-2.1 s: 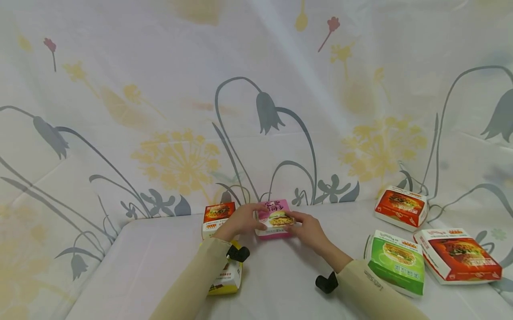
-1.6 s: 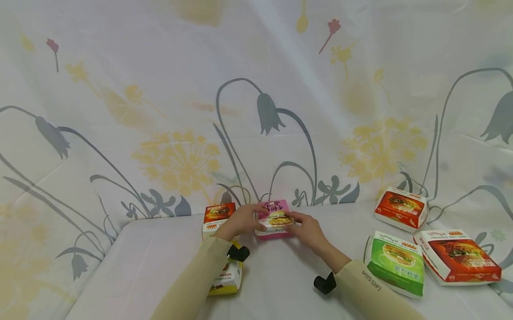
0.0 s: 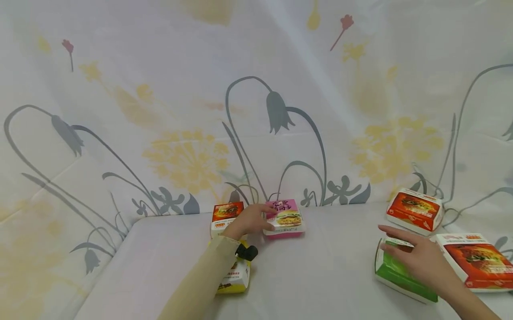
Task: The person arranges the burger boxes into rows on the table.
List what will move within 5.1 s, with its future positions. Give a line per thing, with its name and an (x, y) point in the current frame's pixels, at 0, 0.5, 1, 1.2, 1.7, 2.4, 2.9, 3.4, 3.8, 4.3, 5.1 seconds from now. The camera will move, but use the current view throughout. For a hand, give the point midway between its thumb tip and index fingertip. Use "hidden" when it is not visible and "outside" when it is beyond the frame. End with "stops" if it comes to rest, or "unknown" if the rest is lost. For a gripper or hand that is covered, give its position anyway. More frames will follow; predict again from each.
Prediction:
green and white burger box: (405, 270) (405, 270) (404, 268) (398, 268) (373, 265) (335, 265) (311, 265) (297, 266) stops
left hand: (278, 220) (279, 220) (279, 220) (279, 220) (279, 220) (279, 220) (280, 219) (280, 219) (279, 216) (277, 222) (290, 261)
right hand: (379, 235) (413, 242) (408, 249) (403, 249) (376, 246) (336, 248) (313, 247) (299, 248) stops

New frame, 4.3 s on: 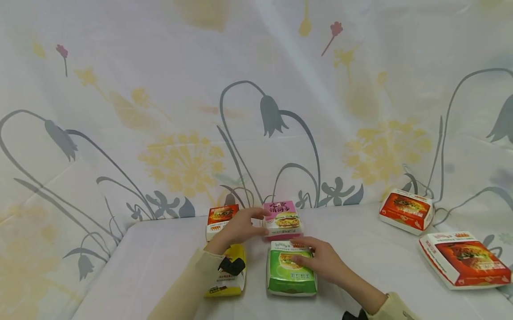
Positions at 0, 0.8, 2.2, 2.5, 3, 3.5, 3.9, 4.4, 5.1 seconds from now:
left hand: (273, 223) (285, 262) (275, 255) (273, 253) (282, 258) (286, 262) (288, 264) (283, 262) (277, 258)
right hand: (292, 248) (292, 248) (303, 256) (304, 261) (302, 260) (302, 251) (300, 247) (303, 250) (306, 262)

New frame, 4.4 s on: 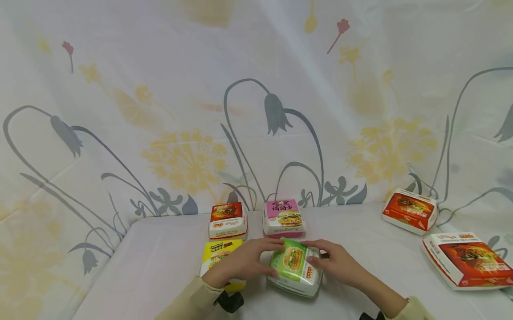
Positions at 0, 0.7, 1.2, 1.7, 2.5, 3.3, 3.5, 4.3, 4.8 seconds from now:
left hand: (285, 260) (279, 256) (287, 261) (289, 266) (296, 264) stops
right hand: (305, 249) (309, 260) (303, 265) (299, 267) (297, 265) (353, 222) (378, 210) unknown

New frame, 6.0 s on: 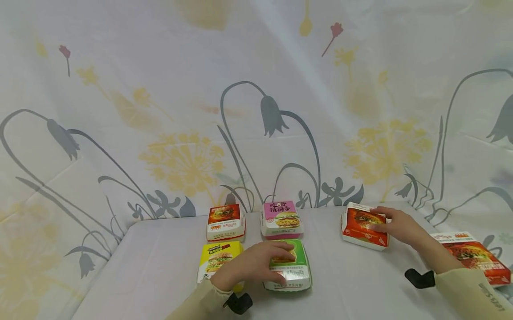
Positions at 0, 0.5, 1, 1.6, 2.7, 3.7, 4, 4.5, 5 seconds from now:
red and white burger box: (366, 225) (348, 226) (343, 225) (339, 224) (339, 224) (341, 228) (341, 229) (340, 232) (339, 227)
left hand: (293, 269) (293, 270) (298, 256) (320, 221) (331, 226) (335, 227) (333, 229) (331, 227) (332, 222)
right hand: (371, 218) (355, 220) (351, 218) (347, 216) (350, 217) (355, 227) (357, 223) (350, 218) (349, 221)

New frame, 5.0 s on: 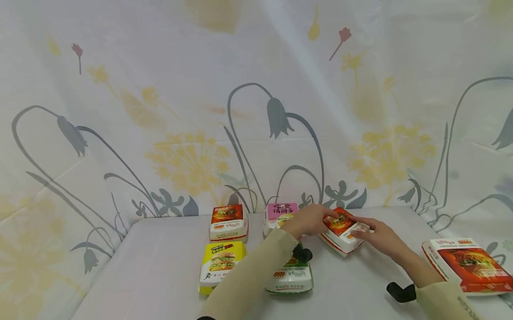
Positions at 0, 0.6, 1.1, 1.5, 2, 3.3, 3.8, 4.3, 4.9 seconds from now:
red and white burger box: (467, 266) (467, 266) (467, 266) (467, 266) (467, 266) (467, 266) (452, 266) (439, 266) (395, 268)
right hand: (352, 224) (353, 227) (354, 229) (351, 225) (351, 223) (429, 233) unknown

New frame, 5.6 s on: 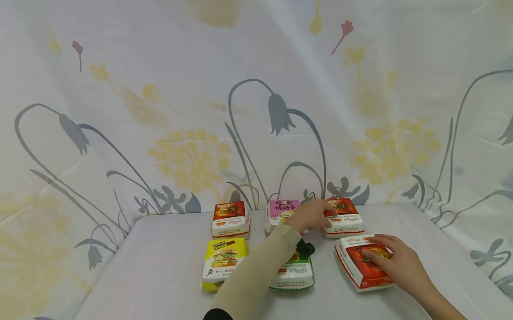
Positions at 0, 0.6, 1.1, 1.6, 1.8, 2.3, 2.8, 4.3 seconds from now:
left hand: (335, 220) (337, 219) (351, 228) (359, 253) (357, 259) (363, 265) (364, 266) (348, 249)
right hand: (366, 244) (363, 243) (363, 243) (364, 243) (364, 243) (368, 237) (364, 238) (377, 252)

